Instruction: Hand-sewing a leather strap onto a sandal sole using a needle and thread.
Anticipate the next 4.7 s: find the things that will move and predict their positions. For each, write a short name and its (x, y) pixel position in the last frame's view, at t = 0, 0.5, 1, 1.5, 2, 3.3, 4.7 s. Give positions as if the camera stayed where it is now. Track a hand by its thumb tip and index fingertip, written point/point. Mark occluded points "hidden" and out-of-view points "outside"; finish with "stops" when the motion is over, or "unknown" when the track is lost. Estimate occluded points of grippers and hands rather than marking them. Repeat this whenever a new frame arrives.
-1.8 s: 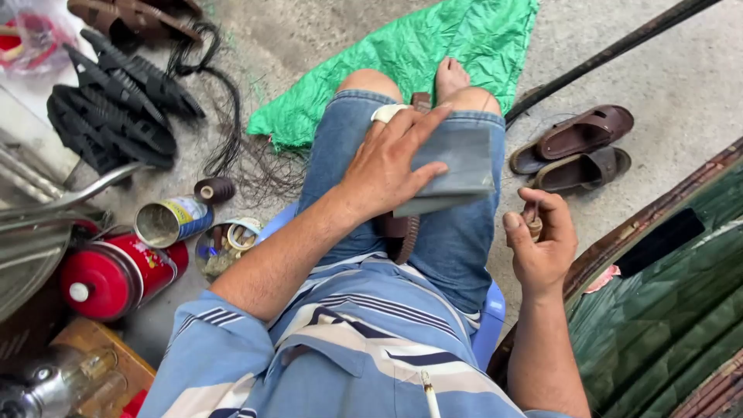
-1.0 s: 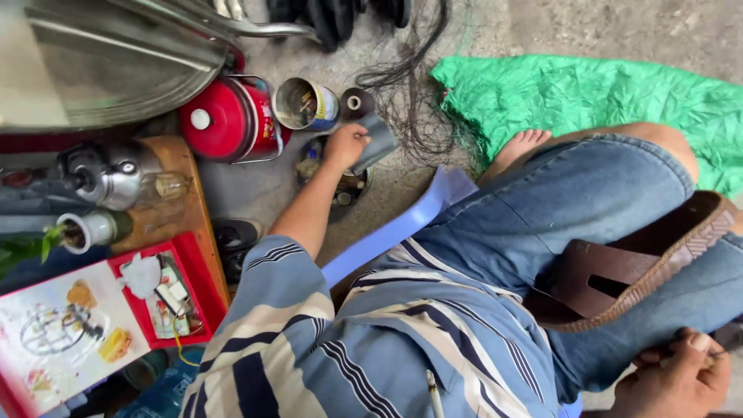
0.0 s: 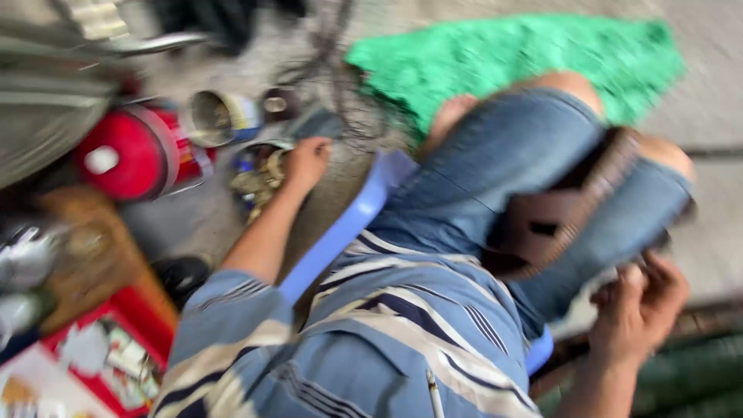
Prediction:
brown leather sandal: (560, 211) (560, 211) (573, 210) (574, 205) (577, 205) (593, 216) (565, 208)
wooden-handled sewing awl: (633, 276) (611, 290) (630, 305) (604, 290) (608, 288) (603, 282) (626, 267)
left hand: (325, 149)/(328, 141) (527, 274)/(539, 250) (569, 265)/(585, 234) (578, 258)/(566, 246) (576, 256)/(566, 245) (514, 280)/(520, 266) (535, 264)/(520, 246)
right hand: (635, 269)/(651, 262) (587, 284)/(607, 272) (622, 323)/(616, 286) (609, 308)/(592, 272) (611, 307)/(592, 268) (604, 296)/(590, 263) (634, 279)/(594, 270)

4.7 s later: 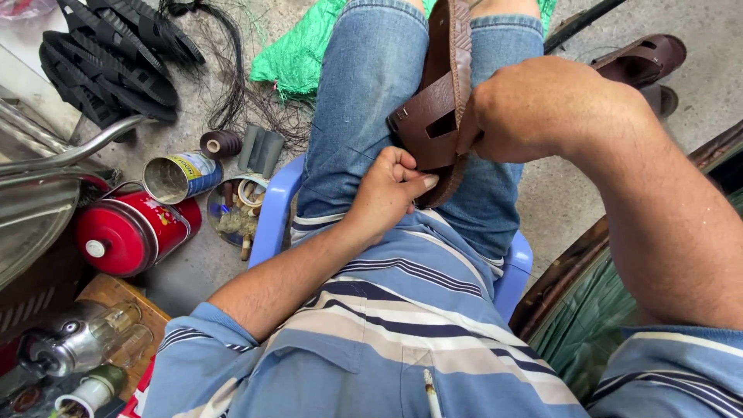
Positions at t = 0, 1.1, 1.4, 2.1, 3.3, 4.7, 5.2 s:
brown leather sandal: (437, 110) (430, 108) (437, 92) (434, 99) (433, 111) (430, 107) (434, 104)
wooden-handled sewing awl: (476, 135) (544, 151) (538, 178) outside (510, 162) (479, 165) (482, 163)
left hand: (434, 178)/(414, 167) (412, 179)/(402, 153) (458, 165)/(460, 155) (440, 193)/(443, 188) (420, 179)/(420, 178) (412, 196)/(405, 165) (427, 171)/(433, 173)
right hand: (481, 143)/(457, 154) (554, 163)/(508, 131) (525, 204)/(496, 145) (552, 146)/(541, 139) (478, 165)/(477, 157) (492, 179)/(456, 154) (496, 175)/(456, 152)

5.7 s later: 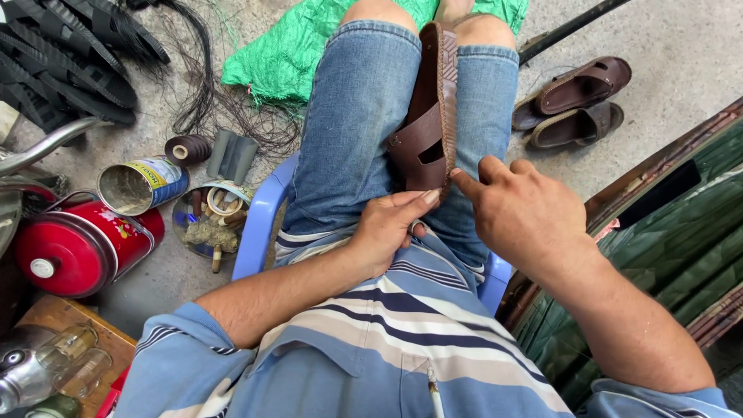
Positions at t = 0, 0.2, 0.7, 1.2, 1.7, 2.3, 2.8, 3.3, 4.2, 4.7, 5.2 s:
brown leather sandal: (427, 116) (426, 115) (424, 118) (430, 119) (461, 93) (437, 113) (427, 116) (424, 113) (422, 111) (432, 98) (426, 103)
wooden-handled sewing awl: (469, 186) (466, 184) (460, 183) (478, 164) (549, 127) (505, 166) (467, 169) (468, 146) (548, 154) (496, 177) (573, 152)
left hand: (433, 195)/(439, 192) (434, 198)/(440, 188) (426, 194)/(432, 191) (429, 195)/(440, 181) (488, 182)/(512, 162) (428, 220)/(439, 195) (399, 241)/(402, 231) (424, 181)/(401, 176) (405, 187)/(425, 144) (443, 176)/(452, 168) (421, 196)/(428, 192)
right hand: (480, 203)/(454, 173) (474, 197)/(452, 171) (470, 182)/(445, 172) (475, 175)/(463, 164) (533, 126)/(528, 109) (485, 168)/(482, 151) (465, 179)/(464, 181) (473, 149)/(477, 157) (558, 174)/(521, 137) (467, 185)/(458, 164) (582, 136)/(601, 170)

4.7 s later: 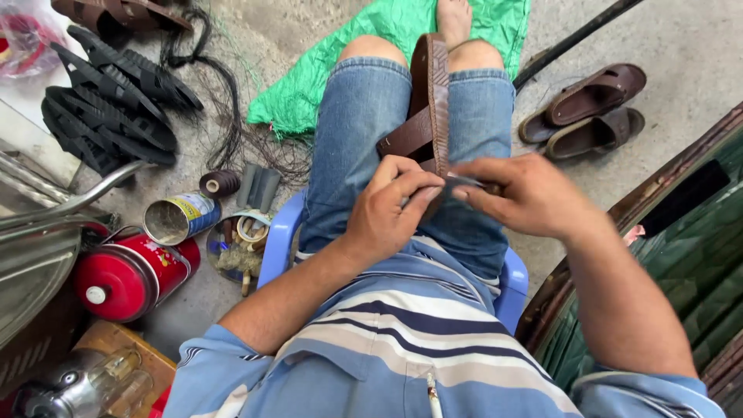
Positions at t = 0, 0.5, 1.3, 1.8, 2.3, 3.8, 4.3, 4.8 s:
brown leather sandal: (421, 118) (418, 123) (414, 131) (416, 132) (415, 131) stops
wooden-handled sewing awl: (485, 186) (554, 156) (483, 177) (479, 185) (494, 167) (460, 174) (453, 148) (447, 144)
left hand: (435, 188)/(442, 180) (418, 209)/(424, 205) (376, 309)/(397, 330) (410, 204)/(413, 199) (296, 196)/(286, 206) (409, 206)/(403, 186) (413, 217)/(419, 215) (420, 206)/(403, 194)
right hand: (458, 196)/(448, 176) (562, 141)/(582, 172) (453, 176)/(454, 176) (443, 181)/(441, 177) (503, 183)/(479, 153) (449, 183)/(434, 171) (457, 165)/(445, 172) (457, 160)/(447, 171)

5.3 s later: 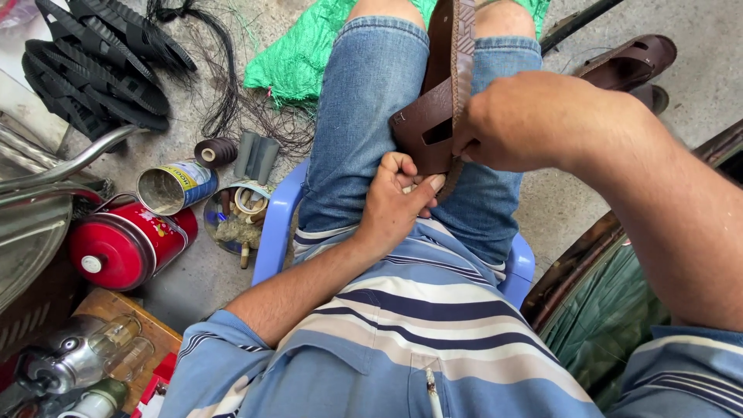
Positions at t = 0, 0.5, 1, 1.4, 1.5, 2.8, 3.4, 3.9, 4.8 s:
brown leather sandal: (437, 102) (443, 96) (444, 90) (443, 95) (443, 96) (436, 106) (435, 109) (425, 154) (425, 154)
wooden-handled sewing awl: (471, 142) (521, 141) (512, 148) (506, 165) (511, 162) (503, 161) (504, 165) (380, 147) hidden
left hand: (437, 179)/(413, 173) (457, 194)/(445, 143) (462, 160)/(466, 144) (449, 160)/(450, 151) (450, 170)/(451, 161) (401, 180)/(415, 190) (421, 182)/(426, 174) (263, 213)/(230, 177) (231, 249)/(234, 252)
right hand: (468, 153)/(458, 159) (536, 152)/(487, 137) (473, 156)/(476, 141) (475, 166)/(479, 174) (479, 159)/(491, 172) (471, 163)/(475, 157) (468, 169)/(470, 163) (382, 158)/(380, 126) (220, 309)/(209, 289)

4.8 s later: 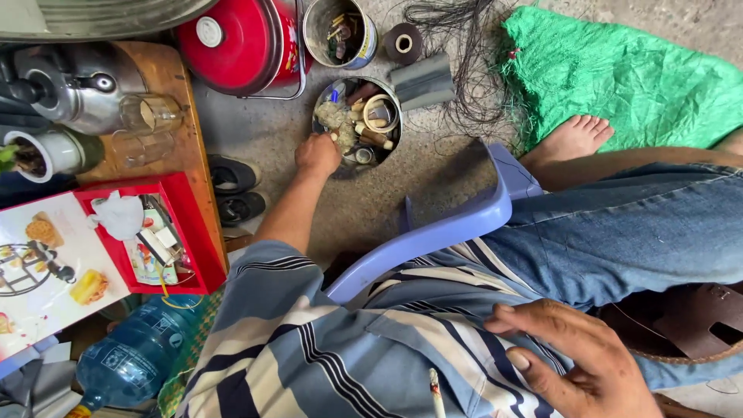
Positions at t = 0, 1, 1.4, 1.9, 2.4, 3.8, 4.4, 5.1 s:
cigarette: (437, 395) (437, 395) (437, 395) (437, 395) (448, 386) (433, 190) (443, 184) hidden
left hand: (335, 144)/(330, 147) (331, 133)/(326, 133) (343, 156)/(323, 149) (333, 144)/(335, 147) (329, 139)/(330, 150) (367, 115)/(366, 105) (410, 116)/(428, 106) (390, 303)/(433, 321)
right hand: (515, 354)/(493, 307) (520, 334)/(505, 293) (590, 404)/(539, 401) unknown

